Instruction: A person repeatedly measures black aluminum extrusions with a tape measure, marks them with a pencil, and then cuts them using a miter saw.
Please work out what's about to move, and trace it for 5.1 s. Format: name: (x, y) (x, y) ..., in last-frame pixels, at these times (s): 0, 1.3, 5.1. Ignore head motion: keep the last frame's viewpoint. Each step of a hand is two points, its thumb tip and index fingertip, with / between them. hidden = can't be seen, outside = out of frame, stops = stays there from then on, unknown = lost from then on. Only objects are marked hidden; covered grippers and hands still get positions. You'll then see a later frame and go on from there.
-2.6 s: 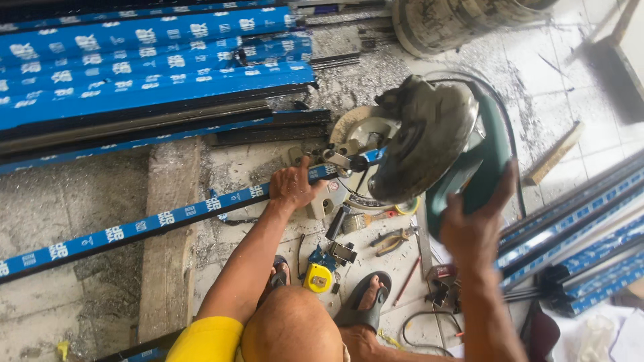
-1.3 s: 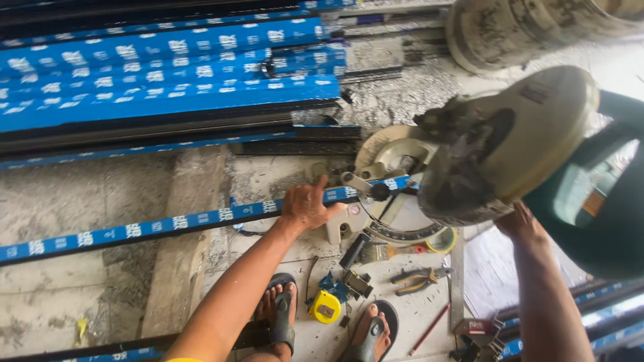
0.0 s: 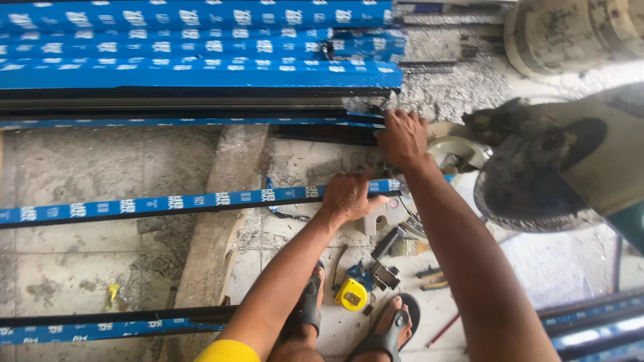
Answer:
long black aluminum extrusion with blue film: (196, 202) (286, 241) (67, 297)
yellow tape measure: (351, 295) (351, 295) (211, 256)
short aluminum offcut with blue film: (352, 121) (344, 133) (344, 133)
left hand: (386, 204)/(371, 184) (360, 245)/(354, 225) (40, 279)/(59, 271)
right hand: (380, 139)/(388, 124) (423, 322)/(426, 309) unknown

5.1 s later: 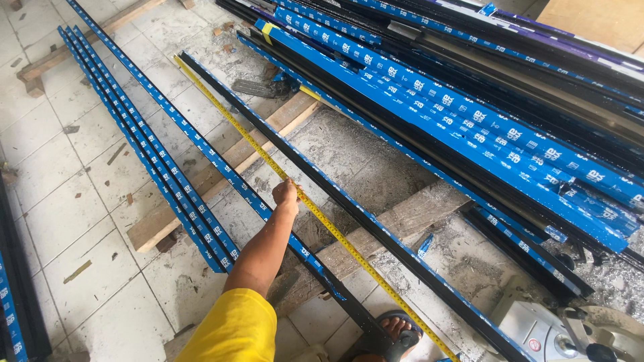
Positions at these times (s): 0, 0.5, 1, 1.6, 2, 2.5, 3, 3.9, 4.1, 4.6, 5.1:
long black aluminum extrusion with blue film: (327, 186) (327, 186) (327, 186) (427, 258) (419, 261) (414, 260) (410, 257) (405, 253) (402, 253) (398, 252) (381, 239)
yellow tape measure: (352, 249) (354, 250) outside outside outside outside outside outside outside outside outside
left hand: (287, 179)/(292, 183) (292, 179)/(295, 183) (323, 184)/(304, 180) (376, 239)/(394, 233) (370, 237)/(385, 228) (371, 237)/(384, 227) (370, 237)/(384, 227) (371, 237)/(384, 227) (370, 238)/(382, 226) (370, 237)/(383, 226) (357, 226)/(375, 213)

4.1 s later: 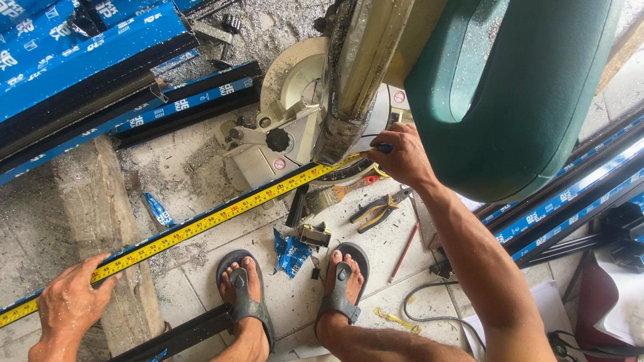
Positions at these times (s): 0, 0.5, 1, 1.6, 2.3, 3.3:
long black aluminum extrusion with blue film: (166, 231) (166, 232) (140, 248) (140, 248) (103, 256) (287, 228)
yellow tape measure: (382, 149) (382, 149) (402, 184) (338, 273) hidden (419, 305)
left hand: (116, 281)/(108, 258) (114, 282)/(107, 257) (85, 303)/(65, 281) outside (191, 256)/(166, 232) (259, 296)/(228, 279)
right hand: (361, 160)/(371, 152) (361, 161)/(372, 152) (371, 195)/(378, 180) (308, 281)/(326, 277) (333, 289)/(345, 260) (372, 258)/(385, 237)

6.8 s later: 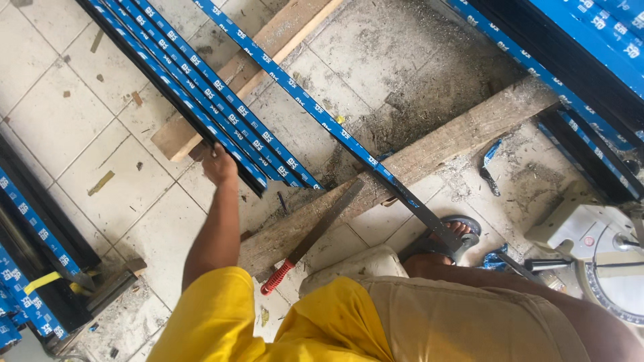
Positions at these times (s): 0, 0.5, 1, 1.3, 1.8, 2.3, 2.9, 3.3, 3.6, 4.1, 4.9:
long black aluminum extrusion with blue film: (156, 75) (141, 44) (141, 44) hidden hidden hidden hidden hidden hidden hidden hidden
long black aluminum extrusion with partly peeled blue film: (297, 93) (297, 93) (321, 110) (347, 111) (452, 144) (439, 137) (460, 152) (476, 155) (468, 154) (459, 157) (468, 159)
short black aluminum offcut: (518, 266) (518, 266) (518, 266) (518, 266) (518, 266) (507, 267) (552, 307) (551, 309) (533, 273) (530, 248) (542, 245)
left hand: (216, 143)/(213, 148) (275, 127)/(223, 134) (360, 166)/(382, 143) (381, 147)/(390, 143) (524, 227)/(570, 229) (490, 197)/(511, 186) (552, 229)/(522, 215) (571, 235)/(546, 216) (570, 231)/(540, 220) (550, 235)/(529, 217) (563, 235)/(537, 217)

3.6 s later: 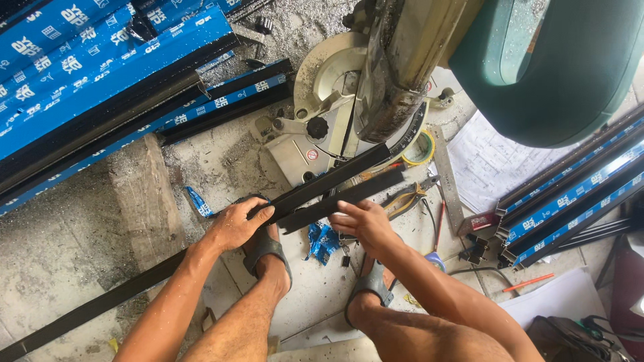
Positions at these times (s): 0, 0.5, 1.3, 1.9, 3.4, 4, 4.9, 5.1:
long black aluminum extrusion with partly peeled blue film: (171, 265) (178, 265) (181, 260) (183, 259) (168, 225) (169, 227) (155, 229) (156, 228)
short black aluminum offcut: (342, 200) (317, 193) (311, 190) (309, 189) (289, 150) (290, 153) (290, 140) (290, 137)
left hand: (275, 211)/(270, 210) (280, 223)/(269, 210) (278, 220)/(268, 209) (279, 220)/(270, 211) (288, 168)/(266, 149) (288, 169)/(269, 153) (289, 166)/(268, 146) (290, 166)/(268, 147)
right hand: (341, 207)/(346, 209) (308, 198)/(309, 216) (311, 201)/(312, 187) (312, 200)/(298, 180) (421, 234)/(413, 209) (313, 165)/(306, 121) (311, 144)/(318, 132) (301, 137)/(325, 132)

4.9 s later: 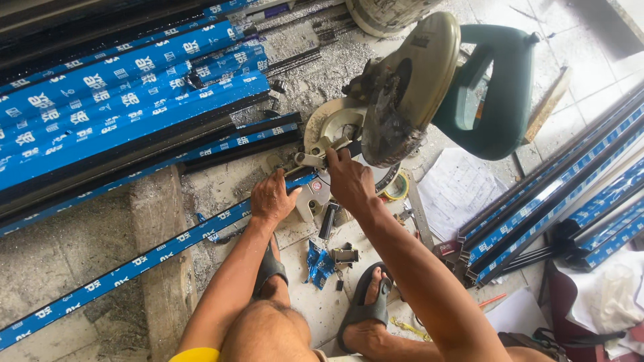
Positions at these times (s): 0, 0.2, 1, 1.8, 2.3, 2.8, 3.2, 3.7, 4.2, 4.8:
long black aluminum extrusion with partly peeled blue film: (161, 253) (163, 252) (167, 252) (174, 246) (184, 239) (185, 238) (188, 237) stops
miter saw with green handle: (408, 106) (408, 106) (402, 113) (397, 139) (398, 139) (397, 141) (400, 142) (399, 140) (398, 140) (393, 142)
right hand: (327, 173)/(332, 166) (319, 168)/(336, 166) (485, 78)/(545, 17) (407, 199)/(455, 160) (401, 200)/(445, 165) (401, 200)/(443, 167) (399, 200)/(440, 168) (399, 200)/(440, 168) (398, 200)/(438, 170) (389, 205)/(423, 180)

